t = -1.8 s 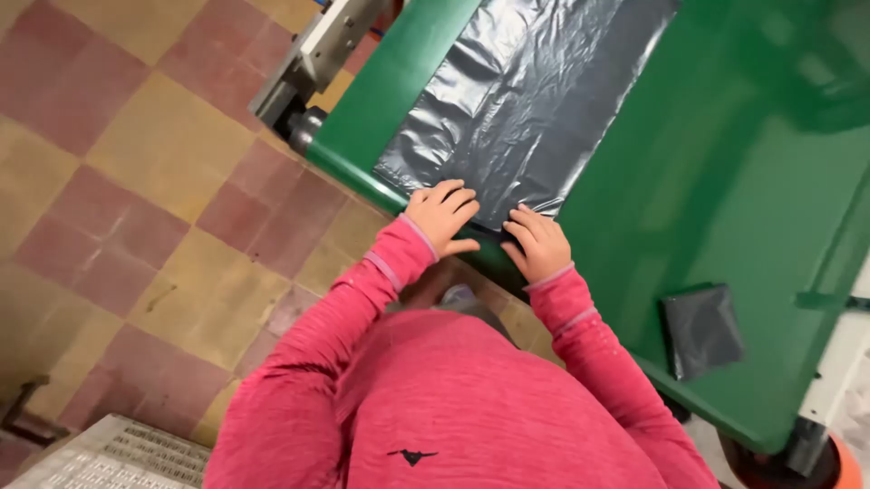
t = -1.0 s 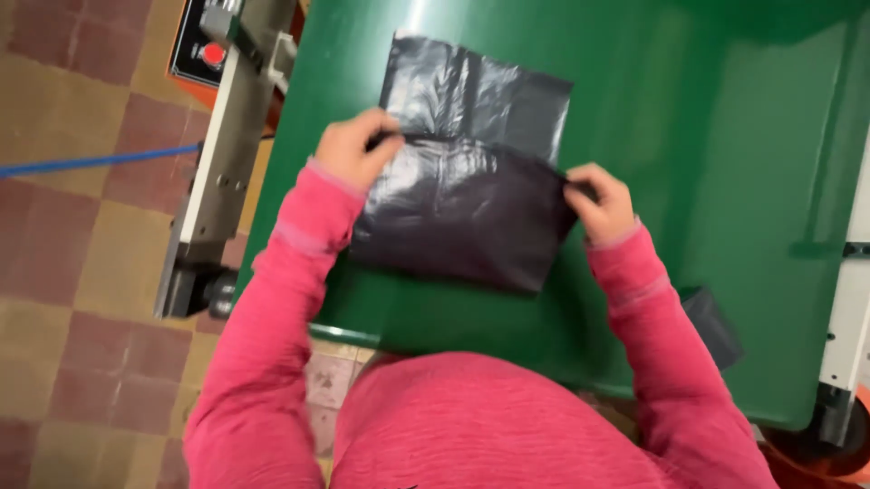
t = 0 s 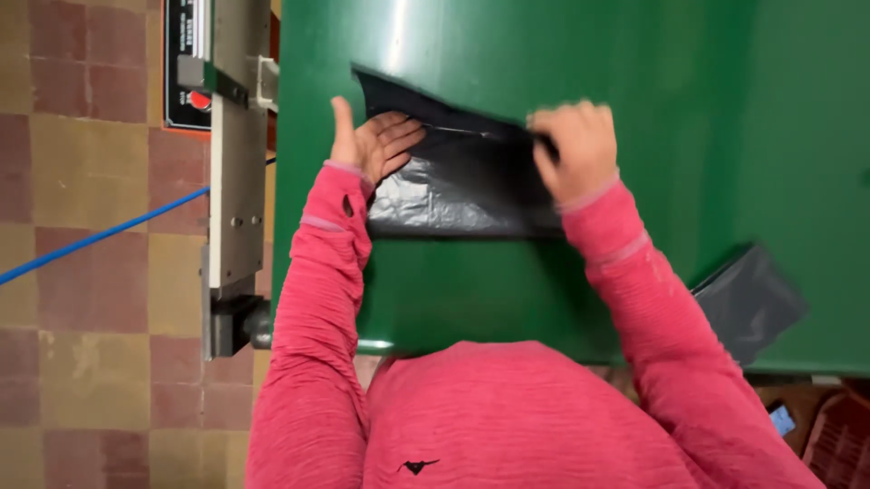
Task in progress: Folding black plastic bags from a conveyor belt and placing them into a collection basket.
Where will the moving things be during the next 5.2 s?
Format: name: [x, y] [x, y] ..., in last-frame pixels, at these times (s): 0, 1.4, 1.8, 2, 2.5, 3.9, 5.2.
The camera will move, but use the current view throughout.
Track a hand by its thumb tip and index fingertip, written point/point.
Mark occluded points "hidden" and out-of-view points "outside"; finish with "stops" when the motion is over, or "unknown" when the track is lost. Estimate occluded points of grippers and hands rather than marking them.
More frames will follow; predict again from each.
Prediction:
black plastic bag: [462, 170] [495, 209] [679, 282] [798, 312] [818, 352] outside outside
left hand: [333, 96]/[405, 112] [491, 189]/[465, 177] [680, 290]/[675, 274] [783, 287]/[766, 268] [833, 320]/[808, 303] outside [850, 483]/[860, 465]
right hand: [538, 141]/[534, 126] [512, 222]/[507, 217] [676, 291]/[713, 284] [811, 336]/[868, 342] [832, 374]/outside outside outside

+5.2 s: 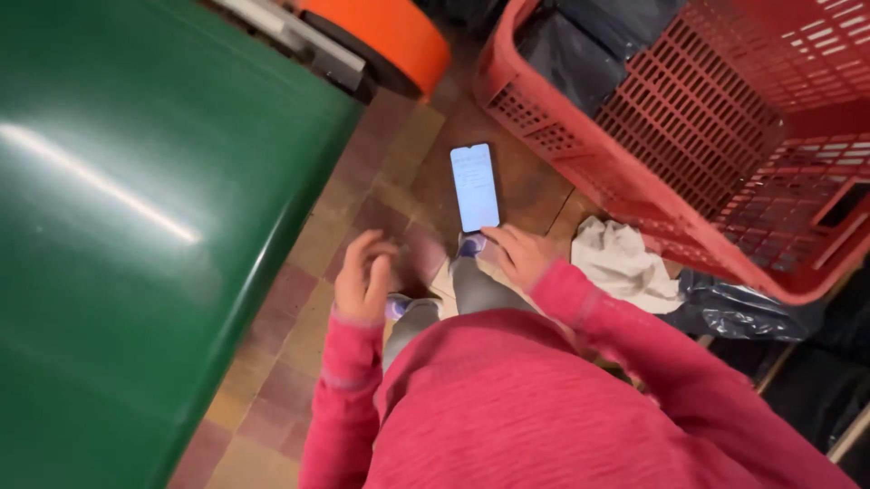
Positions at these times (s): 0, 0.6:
left hand: [381, 260]/[376, 233] outside/[185, 488]
right hand: [497, 248]/[484, 229] [475, 197]/[469, 180]

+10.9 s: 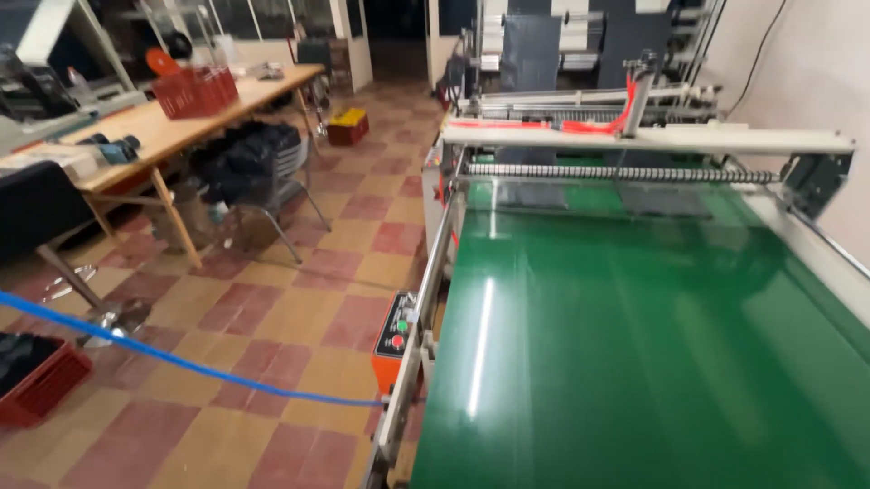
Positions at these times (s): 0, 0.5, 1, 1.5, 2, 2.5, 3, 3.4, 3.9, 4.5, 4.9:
black plastic bag: [665, 201] [665, 201] [665, 201] [665, 201] [665, 201] outside [835, 449] [833, 428] outside outside outside

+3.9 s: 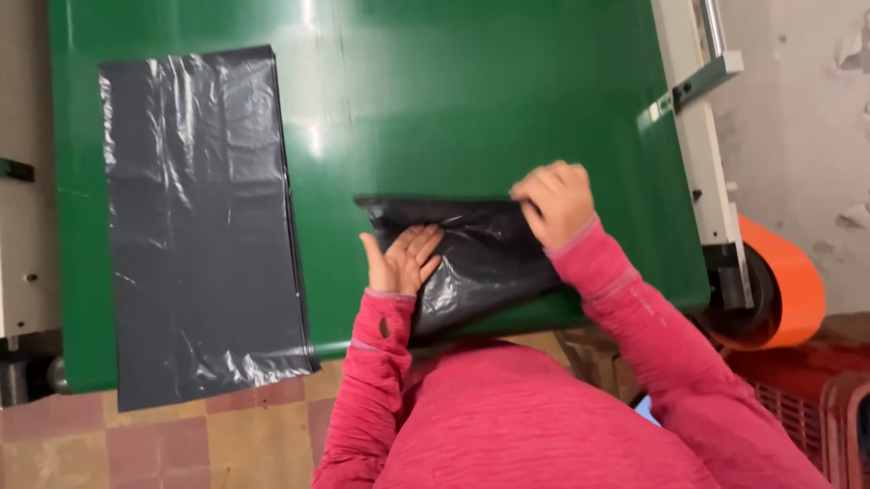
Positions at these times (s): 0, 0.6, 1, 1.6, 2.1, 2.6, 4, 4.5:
black plastic bag: [476, 258] [478, 290] [498, 290] [523, 262] [516, 256] stops
black plastic bag: [207, 224] [207, 224] [207, 224] [207, 224] [207, 224] [204, 248] [236, 218] [227, 225]
left hand: [367, 232]/[426, 223] [429, 320]/[383, 280] [464, 346]/[462, 336] [496, 241]/[474, 237] [271, 386]/[213, 365] [120, 404]/[114, 391] [109, 204]/[149, 194] [166, 289]/[161, 287]
right hand: [522, 203]/[516, 197] [548, 291]/[542, 286] [478, 348]/[466, 326] [549, 272]/[540, 263] [344, 382]/[312, 371] [293, 362]/[282, 352] [245, 231]/[228, 228] [220, 280]/[192, 256]

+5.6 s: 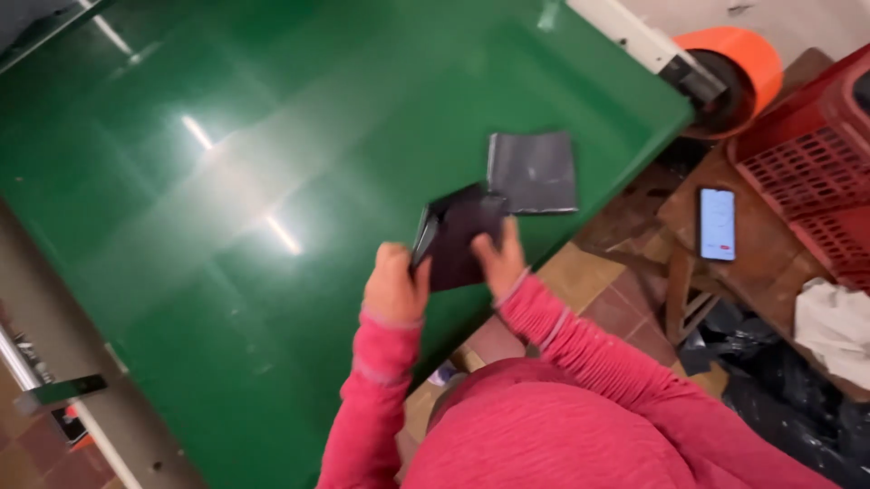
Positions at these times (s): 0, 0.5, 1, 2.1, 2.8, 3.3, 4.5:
black plastic bag: [459, 236] [507, 172] [498, 184] outside hidden hidden hidden
black plastic bag: hidden hidden hidden hidden [174, 252] [174, 252] [238, 278]
left hand: [424, 254]/[407, 253] [501, 154]/[486, 166] [497, 167]/[473, 162] [573, 272]/[566, 262] [412, 421]/[371, 411] [344, 469]/[314, 444] [203, 281]/[192, 282]
right hand: [475, 237]/[493, 217] [548, 153]/[565, 122] [567, 154]/[586, 93] [765, 231]/[787, 222] [430, 384]/[395, 357] [433, 391]/[390, 366] [254, 203]/[246, 194]

